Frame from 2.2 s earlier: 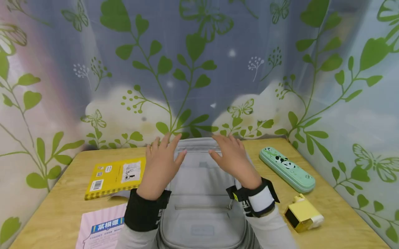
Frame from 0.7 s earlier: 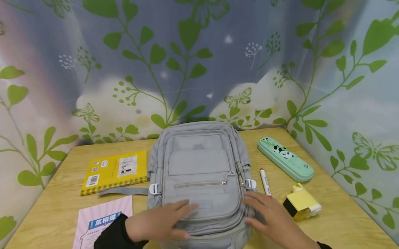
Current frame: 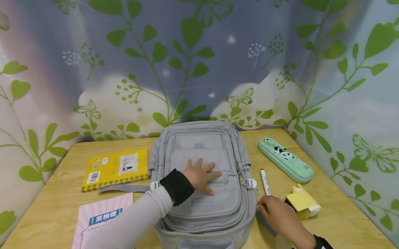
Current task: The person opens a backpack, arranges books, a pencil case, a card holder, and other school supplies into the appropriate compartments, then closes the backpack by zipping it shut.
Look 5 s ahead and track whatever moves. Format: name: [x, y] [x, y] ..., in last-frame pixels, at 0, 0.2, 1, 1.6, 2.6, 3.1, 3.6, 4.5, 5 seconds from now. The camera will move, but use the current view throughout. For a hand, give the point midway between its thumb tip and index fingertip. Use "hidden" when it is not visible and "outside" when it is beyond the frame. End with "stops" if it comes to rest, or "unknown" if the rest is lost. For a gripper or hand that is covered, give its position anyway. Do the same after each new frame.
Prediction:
left hand: [217, 180] [217, 181] [217, 182] [215, 234] [191, 238] [147, 202] [148, 186] [159, 186] [196, 204]
right hand: [256, 204] [256, 208] [217, 242] [214, 231] [219, 238] [220, 241] [221, 241] [222, 230] [218, 194]

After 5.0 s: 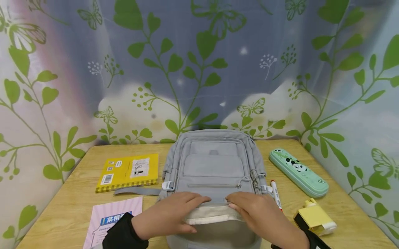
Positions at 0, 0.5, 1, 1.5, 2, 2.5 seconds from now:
left hand: [203, 210] [198, 195] [193, 191] [124, 178] stops
right hand: [226, 201] [221, 202] [223, 188] [228, 183] [229, 184] [230, 187]

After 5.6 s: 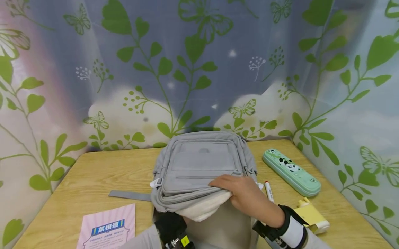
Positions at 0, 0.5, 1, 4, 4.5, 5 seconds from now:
right hand: [221, 184] [220, 182] [217, 177] [215, 170] [214, 174] [212, 181]

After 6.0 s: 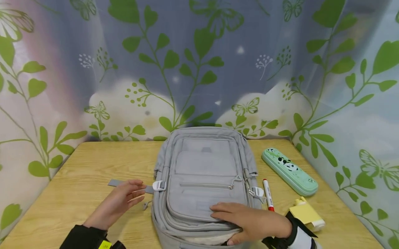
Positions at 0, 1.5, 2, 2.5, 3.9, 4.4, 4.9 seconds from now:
left hand: [146, 180] [163, 238] [203, 243] [187, 237] unknown
right hand: [218, 221] [200, 186] [200, 191] [190, 247] [256, 237] [266, 212] [263, 197]

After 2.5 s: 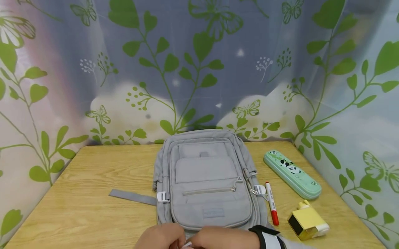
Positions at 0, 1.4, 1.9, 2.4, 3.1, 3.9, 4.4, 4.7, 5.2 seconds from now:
right hand: outside [259, 242] [268, 215] [265, 200] [251, 190] [258, 224] [234, 248] [240, 233] [242, 224]

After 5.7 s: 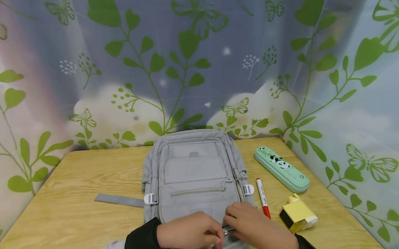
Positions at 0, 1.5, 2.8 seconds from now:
left hand: [221, 236] [145, 216] [191, 202]
right hand: [228, 225] [231, 224] [223, 189]

